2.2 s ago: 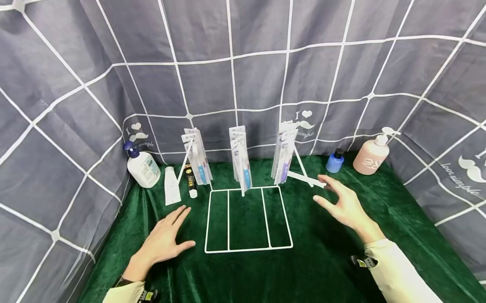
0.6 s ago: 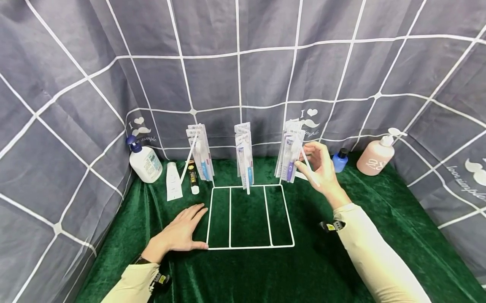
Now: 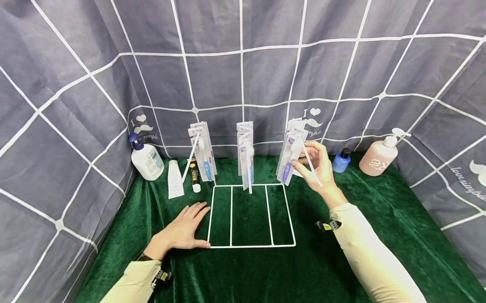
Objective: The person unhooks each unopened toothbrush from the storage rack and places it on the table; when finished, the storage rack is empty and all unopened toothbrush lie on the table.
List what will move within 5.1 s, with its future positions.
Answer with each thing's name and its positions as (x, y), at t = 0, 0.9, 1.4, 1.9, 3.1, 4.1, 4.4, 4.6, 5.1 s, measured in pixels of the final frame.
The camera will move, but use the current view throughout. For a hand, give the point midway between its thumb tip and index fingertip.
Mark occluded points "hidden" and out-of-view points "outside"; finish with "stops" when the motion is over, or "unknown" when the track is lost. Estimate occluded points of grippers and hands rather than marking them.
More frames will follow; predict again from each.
packaged purple toothbrush: (291, 160) (293, 163) (298, 168) (301, 175) (310, 197) (320, 212) (323, 213) stops
right hand: (302, 154) (304, 154) (309, 160) (312, 167) (321, 190) (333, 207) (336, 210) (340, 211) (339, 206)

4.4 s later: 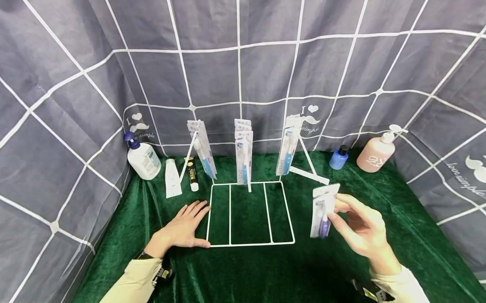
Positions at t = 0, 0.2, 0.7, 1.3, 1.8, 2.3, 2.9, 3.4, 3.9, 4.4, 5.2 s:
packaged purple toothbrush: (323, 211) (326, 211) (324, 213) (308, 218) (302, 219) (300, 219) stops
right hand: (336, 207) (340, 208) (338, 203) (314, 197) (305, 199) (300, 200) (301, 202) (302, 205) (300, 187) (300, 161) (296, 149)

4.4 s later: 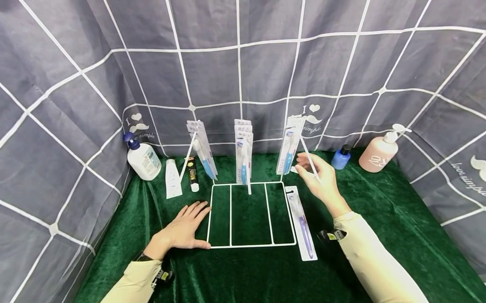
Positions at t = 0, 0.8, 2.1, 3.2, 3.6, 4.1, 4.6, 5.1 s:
packaged blue toothbrush: (290, 149) (289, 148) (293, 162) (302, 179) (305, 189) (311, 202) (317, 212) (321, 215)
right hand: (301, 161) (297, 150) (303, 152) (312, 170) (316, 179) (322, 192) (327, 202) (334, 207)

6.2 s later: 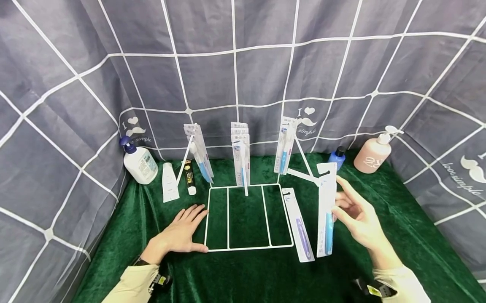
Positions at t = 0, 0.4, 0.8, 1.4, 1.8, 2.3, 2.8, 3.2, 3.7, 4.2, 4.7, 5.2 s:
packaged blue toothbrush: (327, 210) (319, 213) (317, 216) (315, 222) (314, 224) stops
right hand: (338, 195) (326, 194) (320, 196) (314, 203) (315, 204) (314, 205) (315, 207) (316, 208) (309, 189) (304, 165) (295, 147) (293, 148)

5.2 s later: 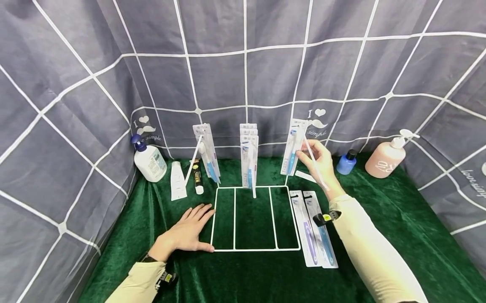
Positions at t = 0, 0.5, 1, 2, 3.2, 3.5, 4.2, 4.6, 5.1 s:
packaged blue toothbrush: (294, 148) (294, 149) (296, 154) (302, 166) (317, 196) (321, 205) (329, 216) (337, 220) (347, 213)
right hand: (302, 150) (302, 150) (307, 149) (313, 162) (327, 192) (330, 201) (339, 214) (350, 218) (360, 208)

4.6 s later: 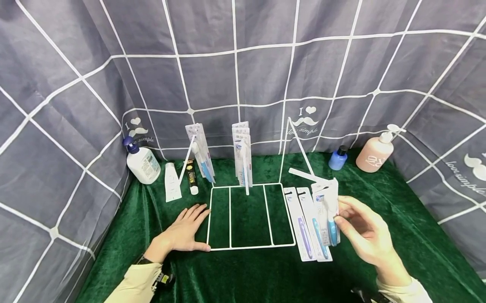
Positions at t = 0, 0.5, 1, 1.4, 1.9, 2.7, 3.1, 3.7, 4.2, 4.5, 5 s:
packaged blue toothbrush: (328, 214) (338, 207) (333, 212) (331, 217) (331, 223) (330, 224) (330, 225) (328, 225) (329, 243) stops
right hand: (340, 211) (351, 201) (343, 201) (337, 203) (333, 207) (333, 209) (334, 211) (333, 210) (306, 198) (289, 191) (267, 179)

